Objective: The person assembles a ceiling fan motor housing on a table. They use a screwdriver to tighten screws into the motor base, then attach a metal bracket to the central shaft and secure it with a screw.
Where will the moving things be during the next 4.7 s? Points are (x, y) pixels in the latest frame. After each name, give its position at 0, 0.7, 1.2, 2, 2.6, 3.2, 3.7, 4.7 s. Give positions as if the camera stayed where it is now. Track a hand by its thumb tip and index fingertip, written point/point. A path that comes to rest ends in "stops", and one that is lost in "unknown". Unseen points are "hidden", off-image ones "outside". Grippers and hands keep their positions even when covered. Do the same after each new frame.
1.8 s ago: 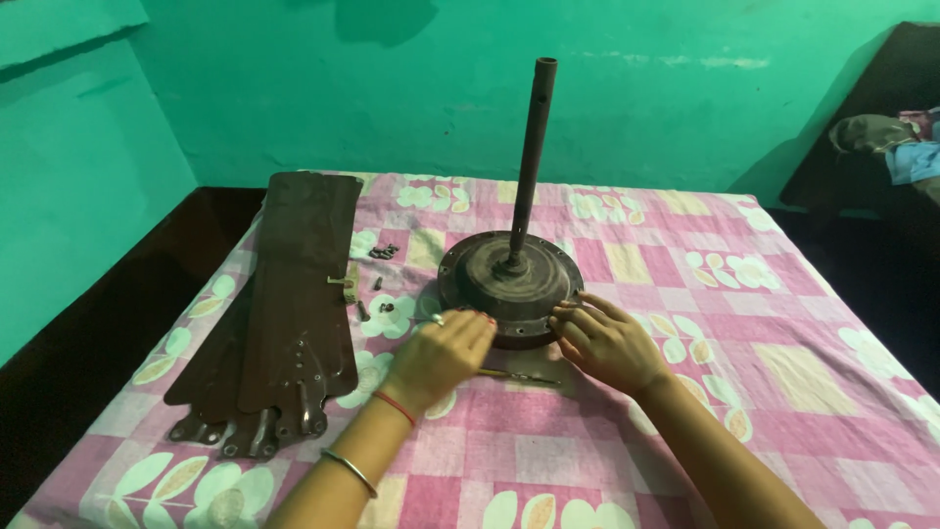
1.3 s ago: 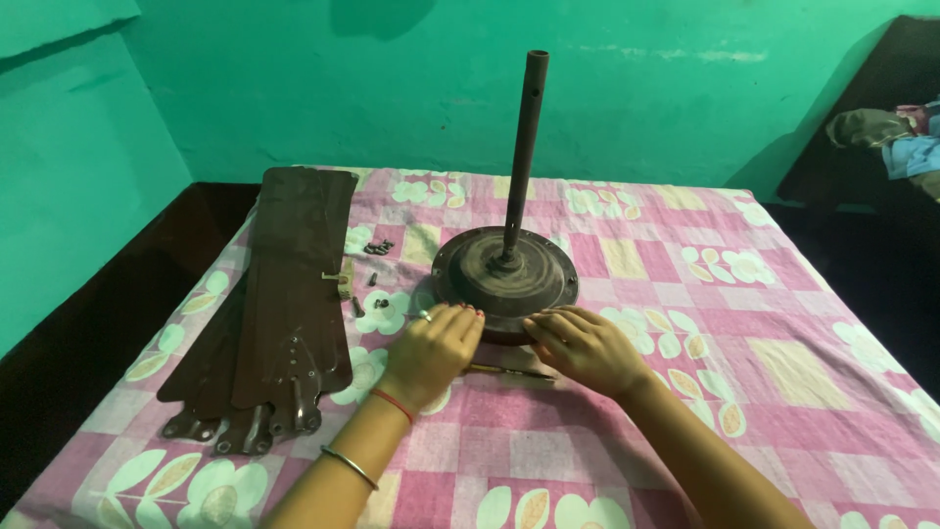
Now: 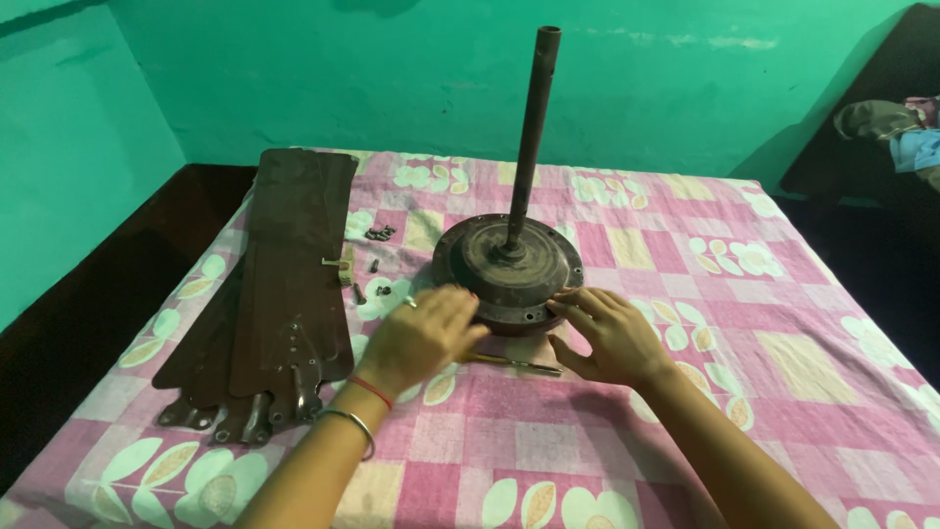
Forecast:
yellow-handled screwdriver: (496, 360) (496, 360) (496, 360) (496, 360) (496, 360) (496, 360) (496, 360) (468, 358)
small dark screw: (374, 266) (374, 266) (366, 267) (375, 264) (383, 262) (390, 245) (395, 266) (535, 306)
long metal bolt: (358, 292) (341, 285) (343, 268) hidden hidden (342, 277) (347, 280) (358, 288)
left hand: (477, 327)/(467, 298) (333, 280)/(334, 272) (334, 288)/(335, 275) (366, 310)/(367, 298) (344, 276)/(341, 271) (340, 286)/(342, 273) (378, 293)/(373, 289) (439, 370)/(442, 342)
right hand: (555, 337)/(553, 304) (394, 288)/(389, 281) (391, 270)/(359, 257) (364, 239)/(353, 228) (374, 261)/(365, 248) (382, 244)/(376, 229) (388, 262)/(382, 249) (540, 311)/(536, 291)

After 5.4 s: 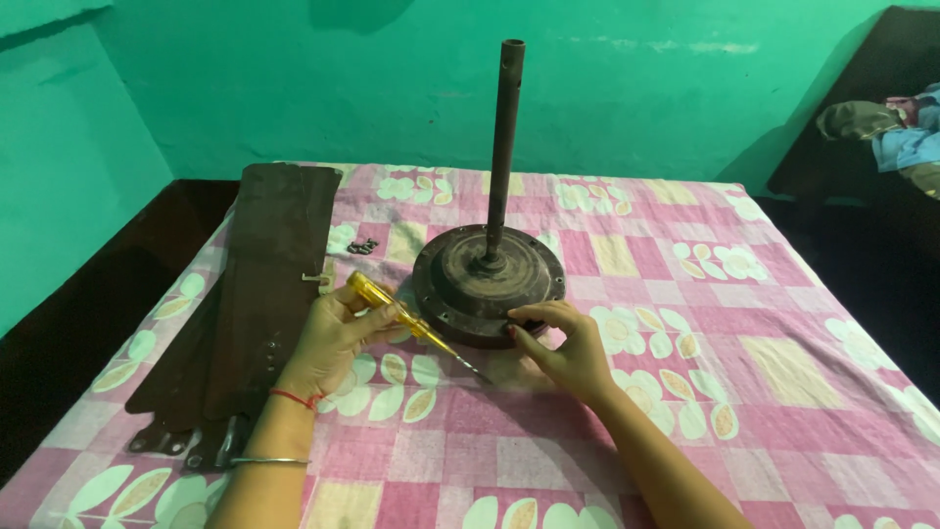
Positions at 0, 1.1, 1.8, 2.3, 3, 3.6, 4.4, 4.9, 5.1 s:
yellow-handled screwdriver: (411, 322) (493, 232) (507, 232) (525, 213) (524, 211) (541, 208) (530, 206) (530, 201) (529, 197)
left hand: (392, 310)/(393, 296) (495, 231)/(474, 148) (514, 224)/(501, 142) (542, 218)/(538, 139) (547, 225)/(532, 146) (546, 221)/(556, 143) (551, 211)/(545, 155) (556, 191)/(557, 128) (554, 200)/(542, 154)

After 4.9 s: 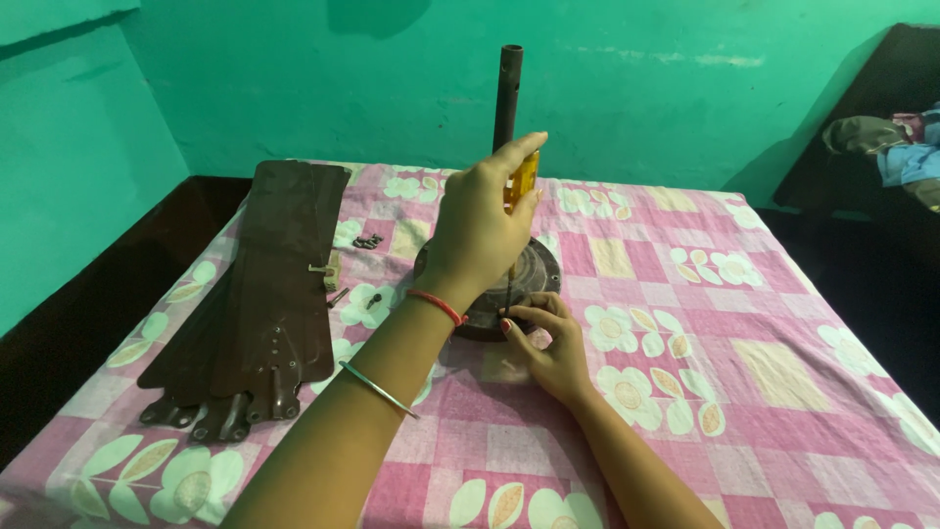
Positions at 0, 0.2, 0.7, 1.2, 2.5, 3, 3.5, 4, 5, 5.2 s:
left hand: (545, 185)/(547, 126) (544, 194)/(533, 150) (538, 198)/(528, 140) (546, 198)/(548, 129) (543, 207)/(545, 145) (539, 204)/(547, 135) (549, 200)/(553, 138) (540, 205)/(539, 149) (548, 216)/(543, 148) (549, 201)/(555, 133)

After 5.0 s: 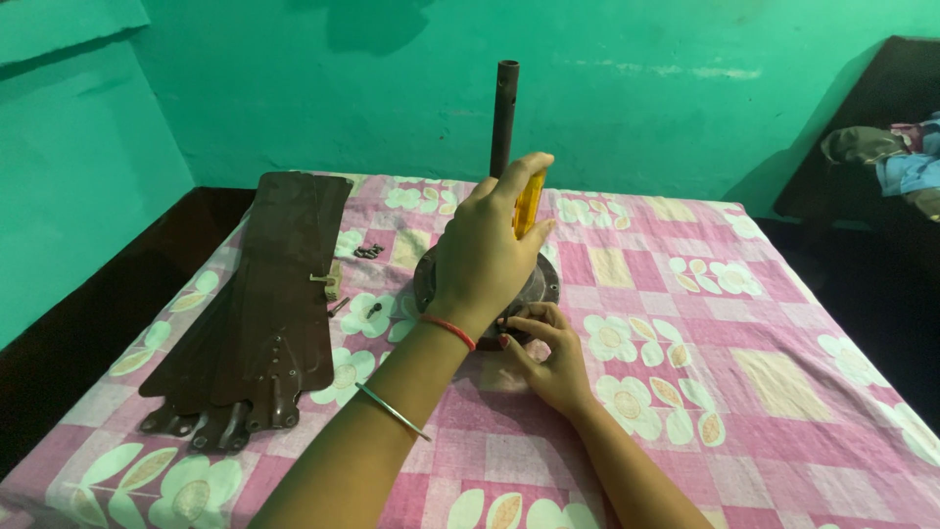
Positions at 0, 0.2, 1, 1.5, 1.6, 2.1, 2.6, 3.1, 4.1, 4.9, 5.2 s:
yellow-handled screwdriver: (526, 210) (528, 207) (531, 206) (532, 210) (536, 208) (533, 206) (530, 209) (528, 202) (382, 320) (388, 344) (388, 344)
left hand: (545, 229)/(541, 163) (547, 214)/(552, 148) (543, 214)/(546, 148) (549, 218)/(544, 156) (547, 220)/(548, 162) (538, 216)/(544, 148) (544, 221)/(546, 149) (536, 220)/(542, 149) (380, 295)/(346, 272) (323, 289)/(323, 287) (325, 290)/(318, 279)
right hand: (506, 342)/(505, 320) (506, 343)/(505, 319) (507, 343)/(507, 320) (507, 343)/(506, 319) (507, 342)/(507, 320) (506, 343)/(506, 320) (507, 342)/(505, 320) (507, 345)/(508, 321) (501, 342)/(502, 320) (503, 325)/(504, 316) (446, 323)/(440, 312)

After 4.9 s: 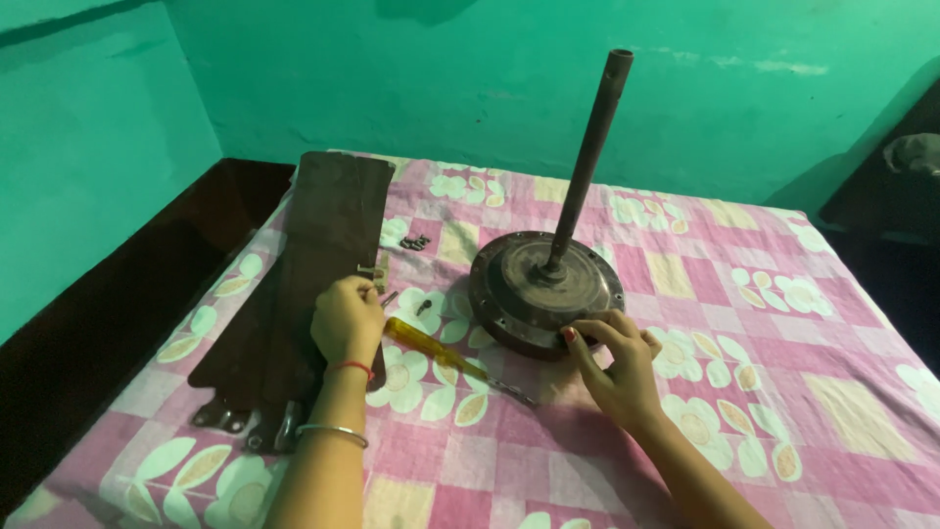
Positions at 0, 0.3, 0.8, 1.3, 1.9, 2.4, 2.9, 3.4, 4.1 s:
fan motor housing with shaft: (548, 278) (548, 278) (548, 278) (548, 278) (548, 278) (545, 279) (548, 261) (554, 251) (554, 251)
brass-coloured metal bracket: (378, 272) (377, 273) (372, 272) (385, 253) (438, 247) (446, 257) (457, 232) (462, 243) (610, 272)
small dark screw: (420, 310) (420, 310) hidden hidden (620, 281) (624, 279) (629, 276) stops
left hand: (375, 288)/(374, 285) (377, 289)/(371, 278) (390, 290)/(373, 280) (388, 277)/(377, 268) (442, 264)/(436, 261) (453, 265)/(460, 267) (454, 239)/(463, 242) (462, 255)/(454, 250) (586, 283)/(584, 256)
right hand: (569, 340)/(569, 330) (511, 336)/(506, 324) (429, 324)/(408, 318) (445, 302)/(420, 283) (633, 274)/(623, 274) (606, 283)/(595, 279) (626, 275)/(613, 275) (645, 265)/(642, 266) (640, 282)/(641, 271)

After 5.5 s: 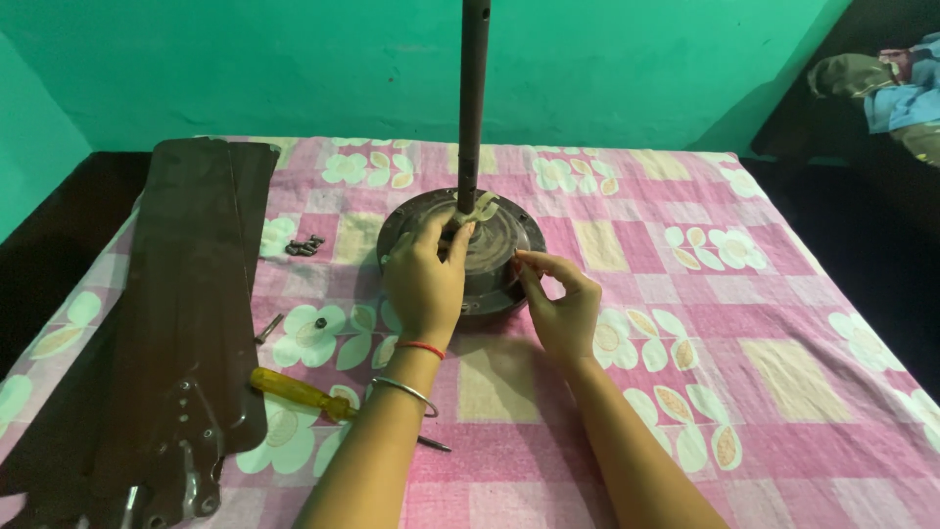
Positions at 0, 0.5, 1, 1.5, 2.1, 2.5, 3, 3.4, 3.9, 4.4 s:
small dark screw: (515, 257) (478, 231) (473, 227) (472, 227) (473, 227) (474, 225) (473, 225) hidden hidden hidden
right hand: (523, 268)/(523, 250) (484, 236)/(480, 224) (482, 232)/(479, 219) (484, 234)/(481, 219) (481, 233)/(482, 220) (483, 231)/(481, 218) (480, 228)/(485, 217) stops

